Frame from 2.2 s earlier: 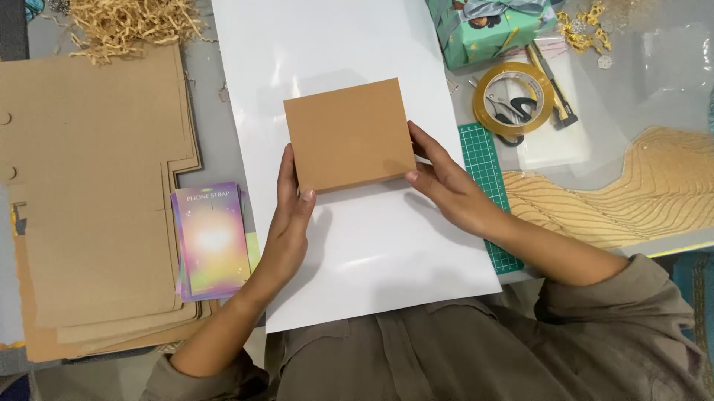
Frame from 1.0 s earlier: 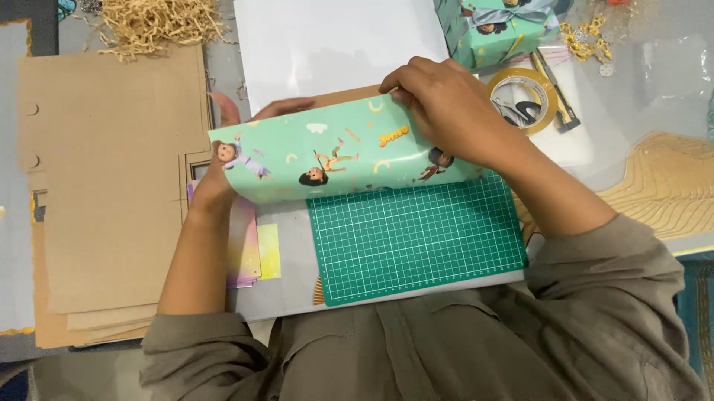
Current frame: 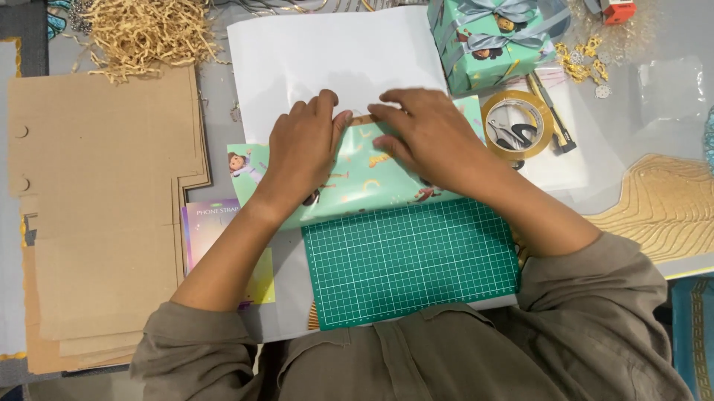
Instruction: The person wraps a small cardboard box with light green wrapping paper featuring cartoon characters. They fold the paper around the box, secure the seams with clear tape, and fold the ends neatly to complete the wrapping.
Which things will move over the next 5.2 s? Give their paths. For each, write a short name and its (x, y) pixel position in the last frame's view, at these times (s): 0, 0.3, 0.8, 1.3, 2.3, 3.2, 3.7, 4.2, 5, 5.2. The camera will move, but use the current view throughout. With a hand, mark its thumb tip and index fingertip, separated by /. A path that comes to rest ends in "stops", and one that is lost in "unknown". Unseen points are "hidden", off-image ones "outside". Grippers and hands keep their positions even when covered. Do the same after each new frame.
small brown cardboard box: (361, 120) (371, 146) (334, 151) stops
light green cartoon wrapping paper sheet: (355, 150) (359, 164) (356, 159) (358, 159) (349, 163) stops
left hand: (350, 112)/(333, 106) (360, 137)/(347, 123) (396, 225)/(382, 178) (385, 213)/(378, 179) (387, 210)/(382, 177) (384, 206)/(380, 176) stops
right hand: (375, 139)/(371, 111) (386, 164)/(387, 139) (389, 168)/(386, 142) (388, 220)/(387, 200) (362, 145)/(368, 144) (362, 143)/(369, 142) (361, 142)/(367, 141) (358, 142)/(371, 144) (360, 148)/(385, 136) (364, 143)/(386, 114)

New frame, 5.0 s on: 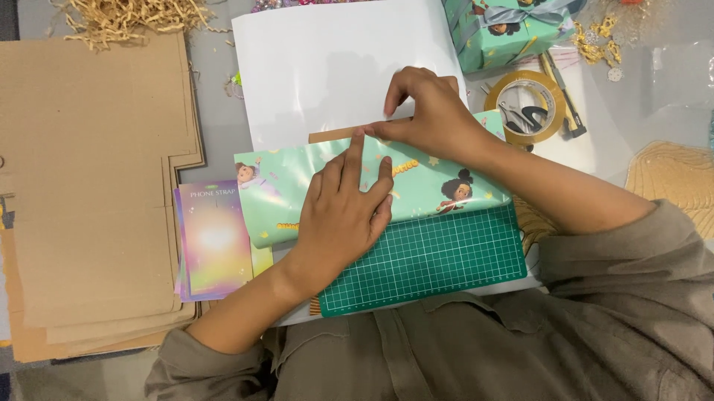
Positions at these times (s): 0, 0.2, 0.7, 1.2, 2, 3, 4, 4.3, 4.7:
small brown cardboard box: (340, 134) (340, 134) (340, 134) (340, 134) (377, 135) (419, 161) (394, 210) (407, 198) (407, 198)
light green cartoon wrapping paper sheet: (355, 147) (358, 147) (366, 146) (368, 143) (369, 146) (389, 167) (378, 205) (382, 198) (381, 194)
small piece of clear tape: (365, 131) (367, 131) (370, 134) (370, 134) (370, 134) (413, 152) hidden hidden hidden
left hand: (388, 190)/(387, 163) (389, 192)/(387, 161) (393, 204)/(391, 159) (394, 203)/(388, 160) (345, 168)/(343, 138) (444, 236)/(450, 180) (327, 176)/(353, 171) (347, 180)/(369, 164) (364, 183)/(386, 161)
right hand: (366, 130)/(393, 118) (371, 124)/(395, 94) (433, 205)/(421, 155) (410, 38)/(402, 10) (453, 4)/outside (530, 210)/(519, 192) (427, 174)/(422, 156) (440, 261)/(421, 249) (482, 294)/(419, 278)

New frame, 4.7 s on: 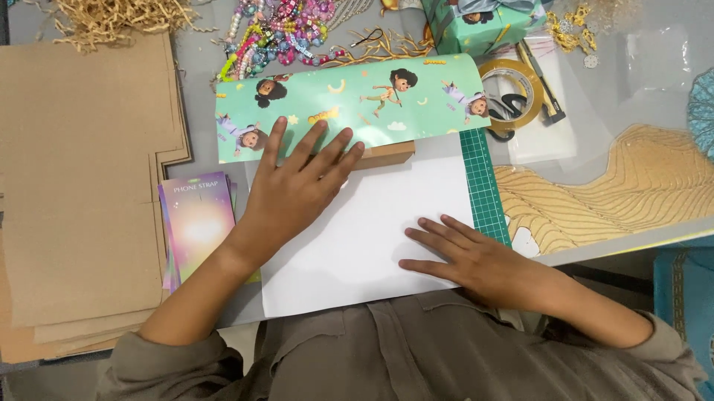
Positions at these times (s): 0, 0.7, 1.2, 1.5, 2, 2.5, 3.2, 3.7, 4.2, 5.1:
small brown cardboard box: (379, 156) (379, 156) (379, 156) (379, 156) (379, 156) (379, 156) (379, 156) (365, 165) (369, 163) (383, 157)
light green cartoon wrapping paper sheet: (363, 180) (363, 184) (365, 185) (357, 139) (351, 122) (354, 119) (368, 191) (369, 194) (369, 191) (367, 186)
left hand: (346, 171)/(365, 147) (340, 184)/(347, 149) (344, 190)/(355, 153) (305, 158)/(346, 155) (255, 139)/(250, 105) (258, 140)/(258, 123) (266, 227)/(284, 199) (351, 169)/(347, 139) (345, 179)/(358, 105) (356, 162)/(352, 154)
right hand: (469, 280)/(405, 265) (471, 277)/(453, 266) (482, 269)/(461, 256) (497, 164)/(494, 146) (475, 50)/(493, 14) (468, 107)/(463, 76) (508, 201)/(477, 181) (385, 169)/(377, 152) (419, 302)/(401, 276) (435, 247)/(407, 254)

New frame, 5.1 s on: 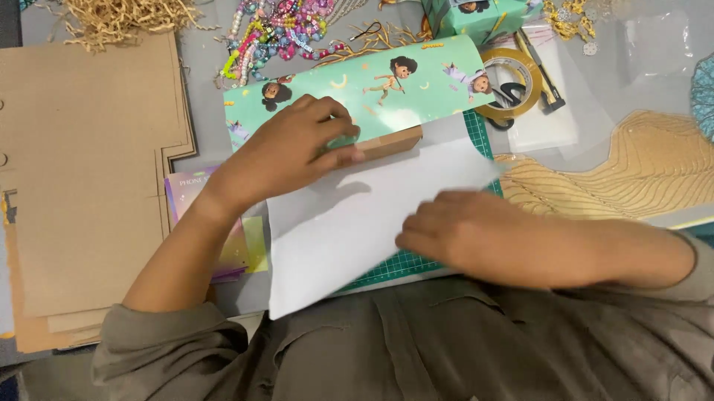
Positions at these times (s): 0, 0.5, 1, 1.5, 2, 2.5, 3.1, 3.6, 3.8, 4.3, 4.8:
light green cartoon wrapping paper sheet: (366, 173) (344, 113) (351, 117) (361, 132) (361, 133) (361, 136) (363, 136) (367, 130) (368, 121) (366, 126) (365, 136)
left hand: (355, 149)/(352, 143) outside/(307, 65) (328, 91)/(303, 74) (321, 89)/(321, 90) (324, 106)/(309, 89) (244, 121)/(238, 104) (226, 99)/(232, 47) (378, 152)/(372, 94) (379, 152)/(370, 92) (378, 148)/(361, 83) (360, 88)/(357, 82)
right hand: (435, 233)/(407, 240) (374, 44)/(354, 39) (367, 57)/(356, 51) (389, 73)/(383, 56) (394, 78)/(392, 73) (398, 82)/(398, 78) (398, 83)/(399, 80) (412, 74)/(411, 59) (467, 64)/(453, 39) (473, 73)/(470, 55) (482, 101)/(480, 53)

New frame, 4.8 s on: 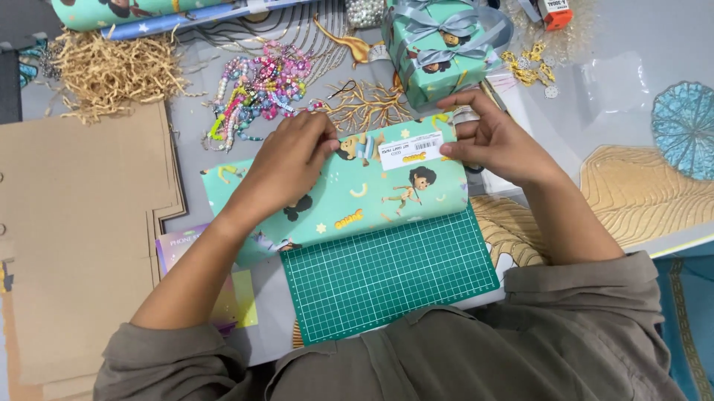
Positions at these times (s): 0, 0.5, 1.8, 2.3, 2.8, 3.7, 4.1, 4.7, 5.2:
small brown cardboard box: hidden hidden hidden hidden hidden (328, 238) (302, 241) stops
light green cartoon wrapping paper sheet: (344, 189) (348, 188) (348, 192) (338, 196) (340, 195) (348, 247) (349, 243) (347, 237) (342, 218)
left hand: (335, 148)/(333, 142) (331, 146)/(329, 152) (327, 162)/(324, 156) (319, 162)/(315, 149) (314, 167)/(311, 157) (315, 263)/(317, 169) (372, 293)/(377, 263) (376, 324)/(384, 288) (320, 306)/(335, 302)
right hand: (452, 150)/(445, 108) (452, 154)/(442, 144) (451, 159)/(461, 105) (390, 173)/(385, 135) (373, 146)/(372, 141) (391, 258)/(369, 192) (364, 244)/(321, 183) (330, 240)/(299, 237) (343, 233)/(311, 226)

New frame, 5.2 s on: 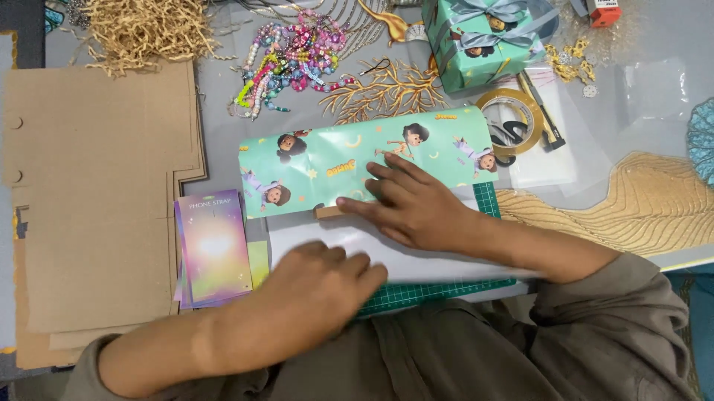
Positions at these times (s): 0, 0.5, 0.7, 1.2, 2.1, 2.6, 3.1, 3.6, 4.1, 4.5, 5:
light green cartoon wrapping paper sheet: (374, 195) (371, 170) (375, 170) (373, 177) (362, 177) (363, 178) (365, 177) (369, 178) (370, 174) (372, 179) (369, 174)
left hand: (344, 281)/(360, 279) (320, 141)/(329, 135) (312, 144)/(332, 138) (325, 130)/(329, 125) (273, 251)/(269, 242) (254, 247)/(247, 227) (336, 183)/(330, 137) (328, 168)/(310, 126) (296, 131)/(305, 126) (322, 190)/(313, 148) (311, 160)/(309, 155)
right hand: (372, 210)/(343, 200) (424, 61)/(369, 118) (430, 92)/(401, 116) (433, 130)/(442, 124) (372, 230)/(337, 173) (382, 221)/(336, 172) (371, 200)/(351, 161) (419, 125)/(427, 118) (430, 107)/(416, 113) (418, 159)/(418, 133) (418, 138)/(416, 132)

